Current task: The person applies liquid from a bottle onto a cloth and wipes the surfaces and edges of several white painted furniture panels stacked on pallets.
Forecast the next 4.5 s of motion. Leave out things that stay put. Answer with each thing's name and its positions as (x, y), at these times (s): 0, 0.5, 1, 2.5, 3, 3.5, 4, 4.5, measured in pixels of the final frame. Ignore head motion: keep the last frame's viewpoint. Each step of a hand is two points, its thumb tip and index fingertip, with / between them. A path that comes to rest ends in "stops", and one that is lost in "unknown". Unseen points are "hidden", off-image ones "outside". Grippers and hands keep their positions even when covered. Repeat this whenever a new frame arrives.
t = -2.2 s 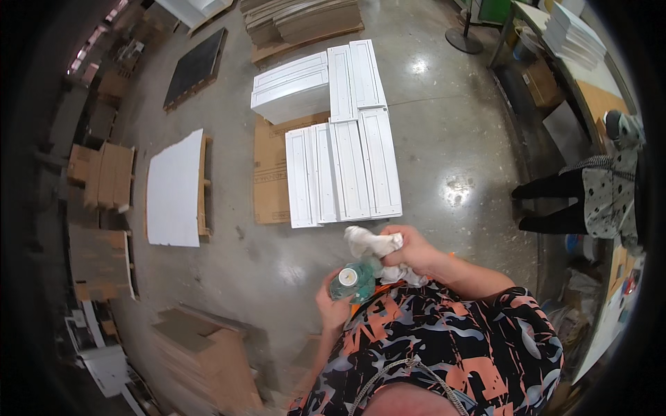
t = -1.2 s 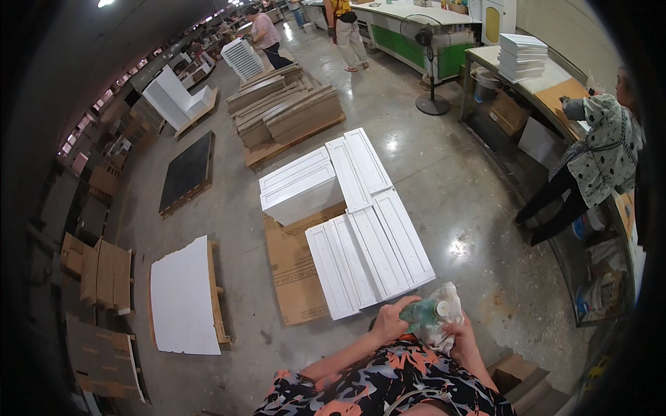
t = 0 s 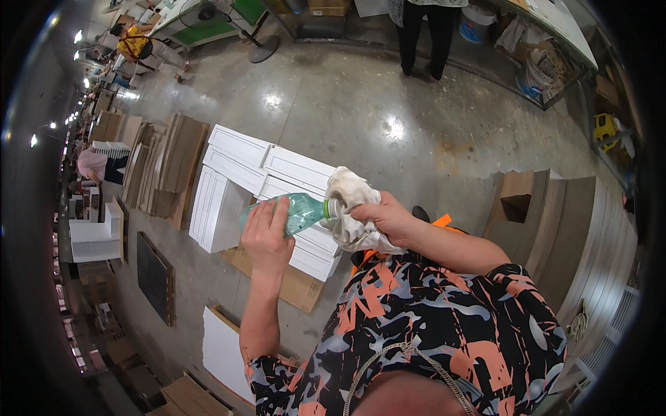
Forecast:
green plastic bottle: (289, 214) (276, 206) (273, 201) (375, 240) (379, 242) (361, 247) (363, 246) (366, 251)
white cloth: (354, 210) (354, 210) (354, 210) (416, 204) (390, 206) (361, 205) (360, 202) (354, 215)
left hand: (278, 228)/(285, 200) (268, 210)/(282, 188) (265, 206)/(279, 183) (374, 243)/(369, 230) (380, 244)/(372, 237) (362, 247)/(351, 241) (365, 247)/(353, 242) (366, 252)/(357, 246)
right hand: (354, 213)/(343, 201) (352, 210)/(341, 198) (354, 211)/(342, 198) (418, 204)/(414, 197) (390, 207)/(387, 202) (348, 219)/(351, 208) (346, 217)/(349, 204) (343, 231)/(341, 220)

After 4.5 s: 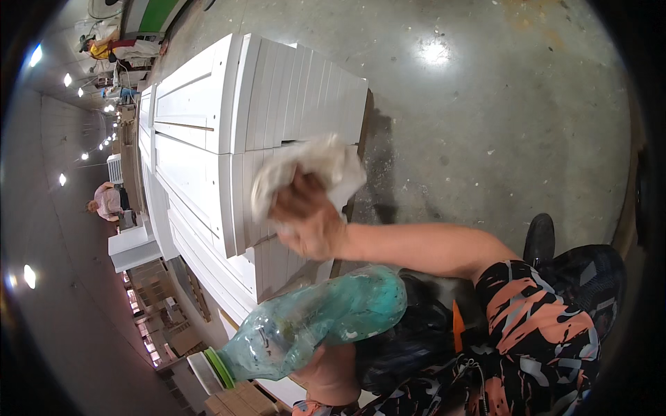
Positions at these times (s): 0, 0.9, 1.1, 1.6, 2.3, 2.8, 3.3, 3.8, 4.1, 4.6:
green plastic bottle: (310, 323) (314, 331) (314, 351) (318, 331) (327, 317) (322, 330) (323, 337) (331, 341) (327, 332) (355, 311)
white cloth: (310, 175) (291, 211) (289, 148) (338, 146) (290, 179) (295, 163) (295, 153) (307, 166) (316, 117) (344, 149)
left hand: (297, 337)/(282, 298) (316, 334)/(282, 303) (292, 361)/(282, 317) (321, 325)/(290, 299) (325, 325)/(292, 293) (318, 323)/(284, 307) (319, 331)/(285, 314) (334, 352)/(297, 307) (330, 335)/(286, 312) (361, 328)/(316, 292)
right hand: (279, 230)/(259, 200) (271, 256)/(249, 253) (257, 201)/(242, 175) (308, 185)/(299, 155) (276, 207)/(261, 180) (283, 200)/(273, 164) (277, 196)/(257, 165) (291, 206)/(272, 186) (310, 163)/(301, 132) (341, 181)/(337, 151)

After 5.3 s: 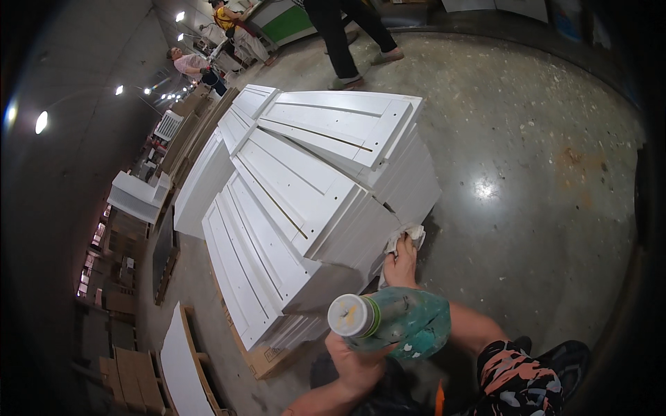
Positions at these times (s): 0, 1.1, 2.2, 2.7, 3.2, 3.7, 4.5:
green plastic bottle: (395, 322) (358, 349) (374, 356) (370, 330) (398, 346) (407, 307) (468, 236)
white cloth: (404, 240) (402, 241) (354, 275) (437, 254) (430, 271) (383, 249) (388, 302)
left hand: (399, 337)/(372, 303) (342, 358)/(344, 320) (387, 353)/(345, 304) (350, 333)/(358, 303) (399, 347)/(400, 301) (410, 319)/(397, 290) (377, 292)/(357, 262)
right hand: (391, 256)/(402, 233) (387, 266)/(397, 242) (356, 296)/(344, 277) (456, 247)/(433, 209) (463, 265)/(424, 236) (437, 265)/(451, 211) (468, 245)/(484, 193)

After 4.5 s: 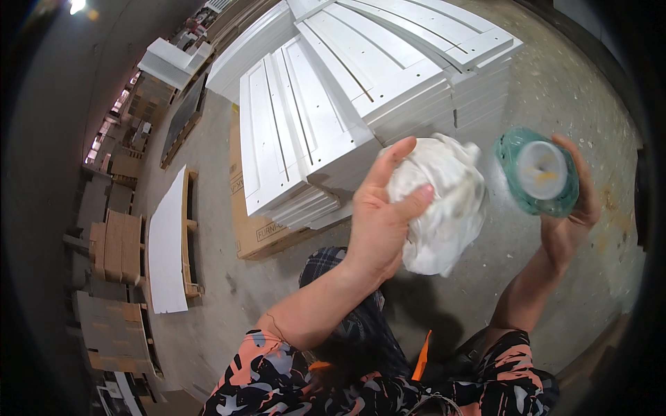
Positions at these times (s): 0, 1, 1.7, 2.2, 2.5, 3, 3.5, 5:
green plastic bottle: (537, 174) (570, 174) (554, 176) (550, 169) (543, 177) (535, 179) (539, 187) (525, 181)
white cloth: (437, 203) (458, 237) (467, 230) (387, 105) (430, 96) (453, 106) (444, 94) (434, 182)
left hand: (434, 184)/(419, 147) (455, 238)/(443, 166) (460, 229)/(446, 165) (392, 139)/(413, 117) (422, 134)/(425, 110) (433, 143)/(432, 126) (428, 138)/(428, 123) (412, 190)/(426, 189)
right hand: (532, 183)/(566, 142) (554, 200)/(551, 170) (560, 182)/(560, 154) (554, 180)/(553, 160) (547, 189)/(546, 168) (540, 193)/(540, 169) (542, 197)/(544, 177) (531, 193)/(532, 171)

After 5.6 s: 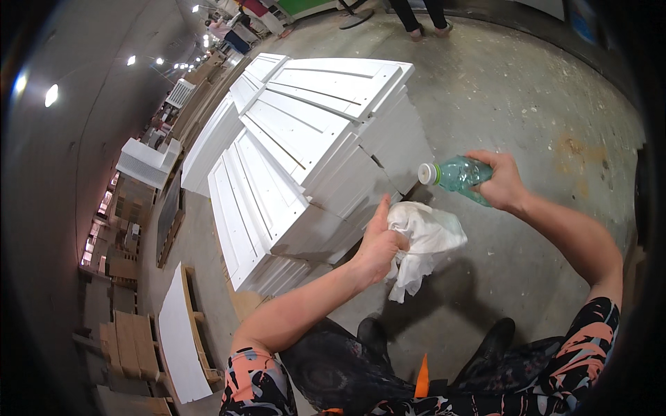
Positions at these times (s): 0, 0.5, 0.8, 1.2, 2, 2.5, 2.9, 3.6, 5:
green plastic bottle: (461, 177) (458, 182) (458, 184) (453, 189) (462, 169) (471, 175) (452, 195) (472, 161) (448, 203)
white cloth: (421, 241) (423, 240) (418, 247) (415, 237) (413, 236) (409, 230) (376, 203) (330, 192) (424, 261)
left hand: (408, 246)/(391, 200) (407, 248)/(418, 218) (407, 237)/(415, 214) (398, 207)/(411, 205) (395, 205)/(414, 201) (395, 203)/(413, 197) (341, 191)/(352, 180) (336, 209)/(340, 189) (424, 238)/(425, 211)
right hand: (471, 182)/(465, 160) (465, 188)/(461, 166) (465, 188)/(461, 168) (472, 189)/(460, 169) (465, 177)/(454, 165) (469, 193)/(461, 174) (474, 185)/(461, 168) (486, 167)/(482, 147) (456, 216)/(449, 187)

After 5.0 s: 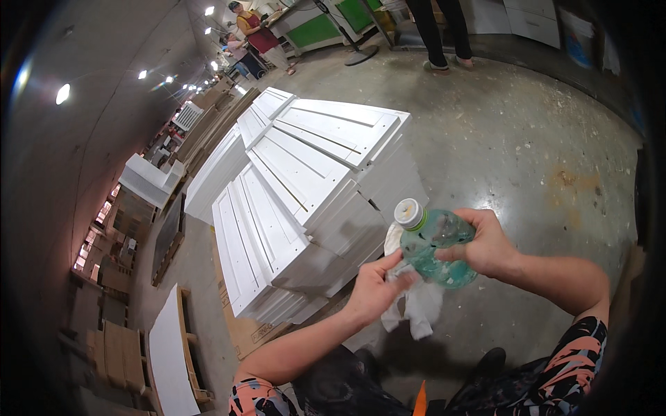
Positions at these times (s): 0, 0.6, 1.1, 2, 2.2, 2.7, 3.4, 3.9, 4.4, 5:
green plastic bottle: (435, 245) (404, 264) (409, 294) (365, 297) (368, 295) (367, 292) (362, 291) (365, 286) (337, 288) (270, 312)
white cloth: (412, 296) (436, 290) (458, 282) (422, 271) (425, 272) (421, 278) (416, 278) (410, 274) (405, 261) (350, 244)
left hand: (413, 276)/(415, 251) (400, 273)/(401, 247) (402, 307)/(414, 272) (363, 304)/(356, 281) (360, 303)/(356, 283) (349, 301)/(353, 285) (337, 302)/(344, 289) (347, 300)/(350, 279) (332, 290)/(323, 269) (270, 315)/(245, 296)
right hand: (441, 257)/(437, 231) (417, 279)/(401, 235) (430, 291)/(415, 281) (418, 247)/(406, 254) (421, 249)/(410, 258) (413, 257)/(406, 266) (411, 256)/(401, 266) (408, 252)/(399, 261) (418, 223)/(402, 225) (324, 268)/(327, 246)

